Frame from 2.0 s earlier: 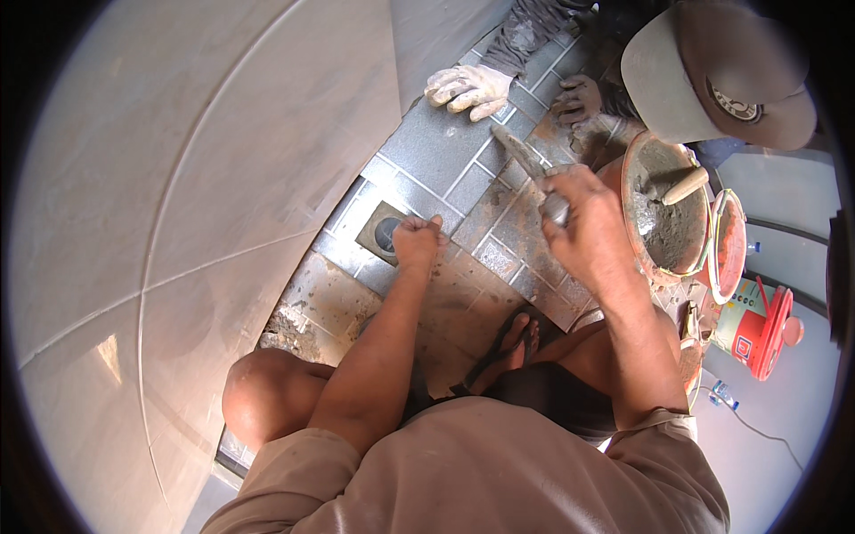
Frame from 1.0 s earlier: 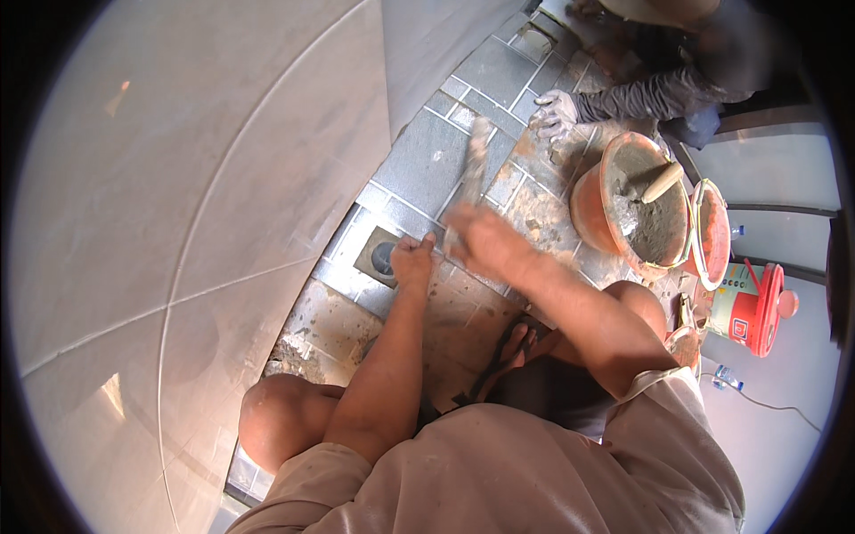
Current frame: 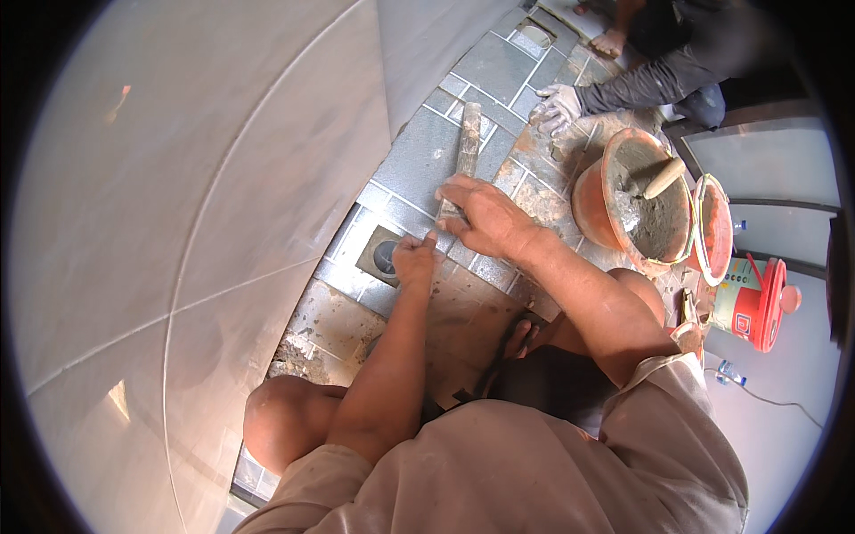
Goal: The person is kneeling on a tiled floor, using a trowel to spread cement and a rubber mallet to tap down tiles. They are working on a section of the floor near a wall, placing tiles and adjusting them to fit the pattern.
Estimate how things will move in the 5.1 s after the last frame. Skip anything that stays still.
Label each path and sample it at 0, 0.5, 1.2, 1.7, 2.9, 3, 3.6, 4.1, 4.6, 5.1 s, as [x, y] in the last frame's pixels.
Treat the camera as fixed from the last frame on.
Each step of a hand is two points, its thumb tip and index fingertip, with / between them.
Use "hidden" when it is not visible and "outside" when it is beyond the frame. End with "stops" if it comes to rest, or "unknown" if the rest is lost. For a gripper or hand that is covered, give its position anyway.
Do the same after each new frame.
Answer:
hammer with wooden handle: [465, 166] [436, 173] [450, 158] [503, 131] [542, 153] [546, 147] [544, 134] [529, 164] [510, 198] [537, 157]
left hand: [434, 233]/[426, 251] [430, 232]/[425, 251] [440, 236]/[433, 249] [456, 243]/[441, 253] [451, 243]/[439, 254] [452, 242]/[439, 255] [453, 241]/[442, 251] [426, 238]/[438, 256] [449, 242]/[440, 262] [449, 241]/[438, 258]
right hand: [448, 224]/[442, 192] [435, 232]/[428, 209] [439, 225]/[429, 201] [495, 173]/[489, 129] [574, 165]/[568, 142] [574, 157]/[569, 134] [572, 137]/[566, 118] [548, 163]/[549, 147] [527, 229]/[519, 197] [561, 170]/[554, 145]

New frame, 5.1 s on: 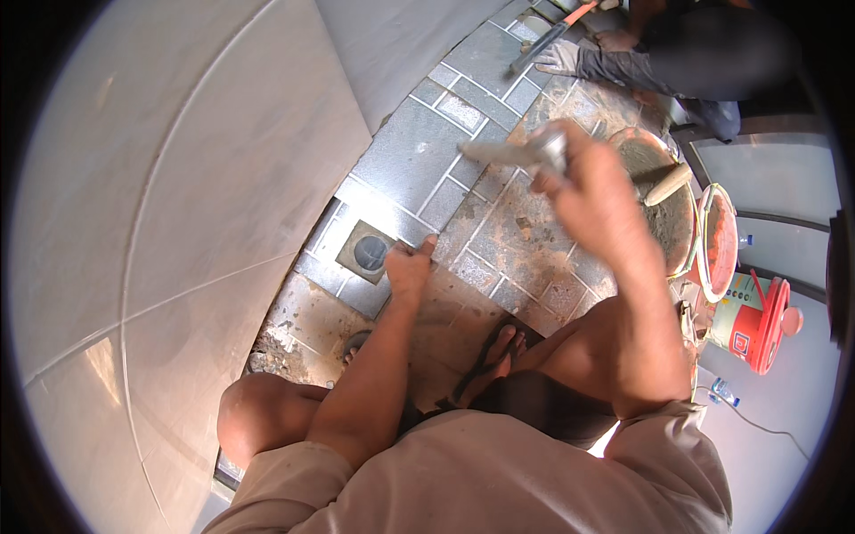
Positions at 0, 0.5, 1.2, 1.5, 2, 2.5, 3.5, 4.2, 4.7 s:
hammer with wooden handle: [521, 155] [527, 91] [504, 97] [513, 97] [522, 88] [504, 122] [391, 247] [532, 157] [559, 148]
right hand: [547, 170]/[541, 141] [546, 105]/[549, 84] [527, 106]/[533, 85] [532, 104]/[541, 85] [540, 110]/[549, 90] [541, 133]/[537, 111] [431, 252]/[418, 230] [570, 171]/[568, 143] [585, 165]/[589, 138]

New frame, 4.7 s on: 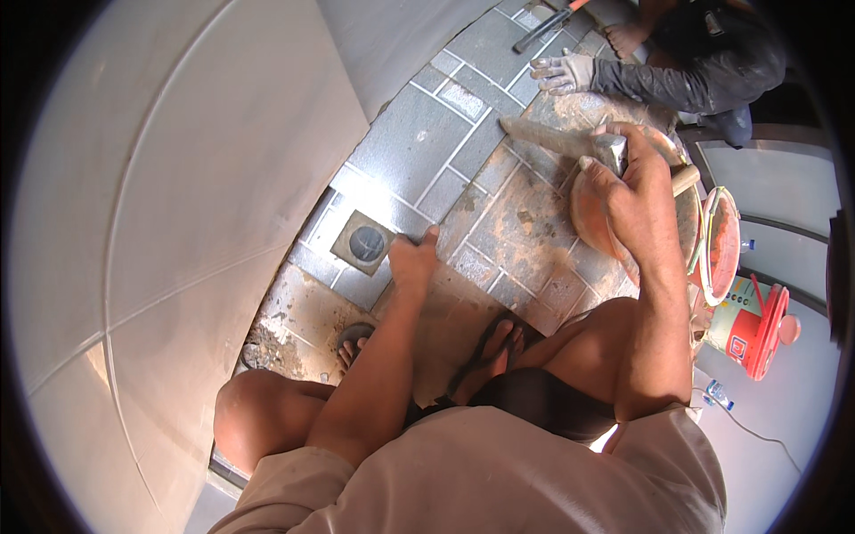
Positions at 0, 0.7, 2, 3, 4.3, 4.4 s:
hammer with wooden handle: [568, 143] [535, 169] [480, 161] [525, 25] [532, 27] [534, 26]
left hand: [436, 229]/[417, 240] [425, 210]/[408, 228] [448, 146]/[444, 79] [448, 154]/[463, 88] unknown
right hand: [594, 163]/[600, 134] [516, 219]/[524, 183] [461, 257]/[451, 223] [489, 53]/[497, 42] [499, 54]/[505, 49] [499, 52]/[506, 47]

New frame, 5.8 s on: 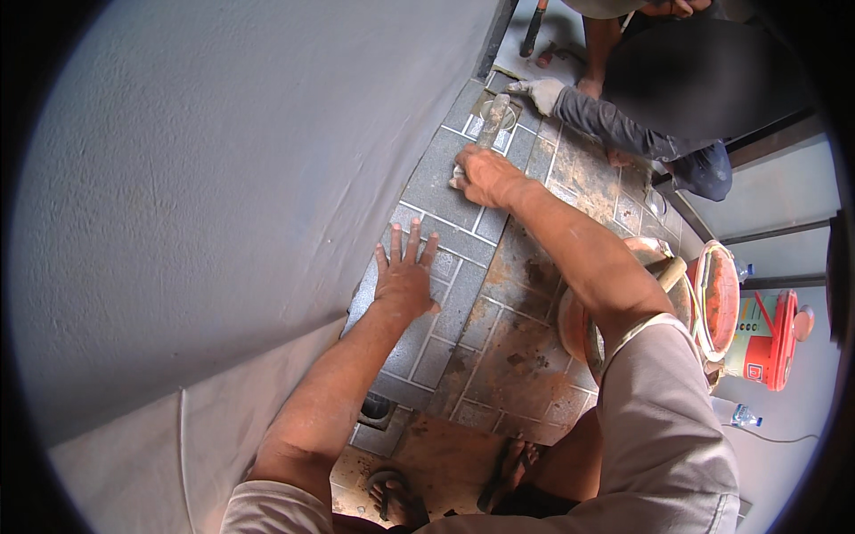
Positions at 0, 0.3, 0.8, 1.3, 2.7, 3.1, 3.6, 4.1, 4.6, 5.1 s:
hammer with wooden handle: [486, 136] [485, 135] [480, 154] [577, 283] [557, 253] [532, 207] [538, 219] [523, 234] [494, 224] [507, 290]
right hand: [462, 182]/[463, 167] [459, 180]/[463, 167] [457, 193]/[459, 174] [611, 314]/[618, 274] [579, 252]/[587, 224] [554, 211]/[548, 184] [552, 214]/[547, 187] [546, 238]/[545, 214] [524, 241]/[524, 213] [532, 301]/[532, 270]

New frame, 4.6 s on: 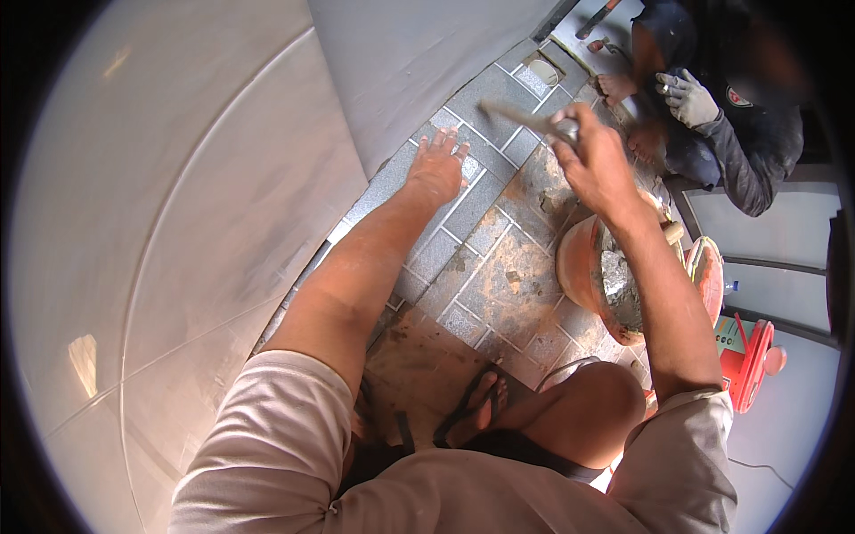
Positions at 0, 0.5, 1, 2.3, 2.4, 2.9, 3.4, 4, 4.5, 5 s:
hammer with wooden handle: [534, 123] [536, 175] [490, 280] [487, 240] [486, 245] [500, 255] [480, 255] [469, 252] [590, 227] [541, 184]
left hand: [464, 181]/[465, 143] [453, 244]/[434, 209] [410, 289]/[415, 291] [395, 305]/[395, 308] [387, 299]/[385, 302] [425, 282]/[408, 292] [426, 283]/[411, 292] [400, 264]/[361, 263] [479, 185]/[484, 155] [494, 222]/[506, 188]
right hand: [557, 142]/[561, 123] [557, 188]/[560, 165] [527, 297]/[523, 275] [508, 242]/[508, 215] [506, 251]/[507, 220] [531, 280]/[528, 255] [517, 300]/[507, 272] [509, 286]/[499, 259] [601, 262]/[612, 241] [545, 238]/[553, 208]

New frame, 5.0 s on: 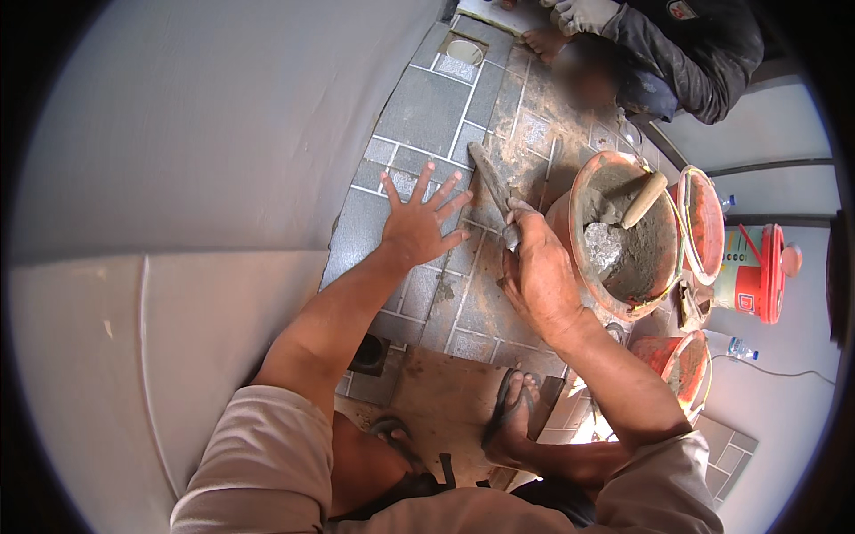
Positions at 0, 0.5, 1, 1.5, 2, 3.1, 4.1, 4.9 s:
hammer with wooden handle: [497, 195] [536, 243] [541, 219] [532, 211] [544, 199] [563, 194] [537, 193] [546, 123]
left hand: [466, 234]/[467, 193] [460, 244]/[460, 183] [462, 176]/[457, 137] [481, 166]/[487, 139] [500, 125]/[496, 98] [422, 164]/[395, 131] [473, 194]/[480, 166] [426, 153]/[400, 120]
right hand: [520, 250]/[518, 218] [546, 283]/[562, 263] [558, 246]/[564, 219] [552, 246]/[561, 226] [567, 224]/[572, 199] [598, 199]/[607, 176] [572, 195]/[573, 180] [570, 153]/[581, 149]

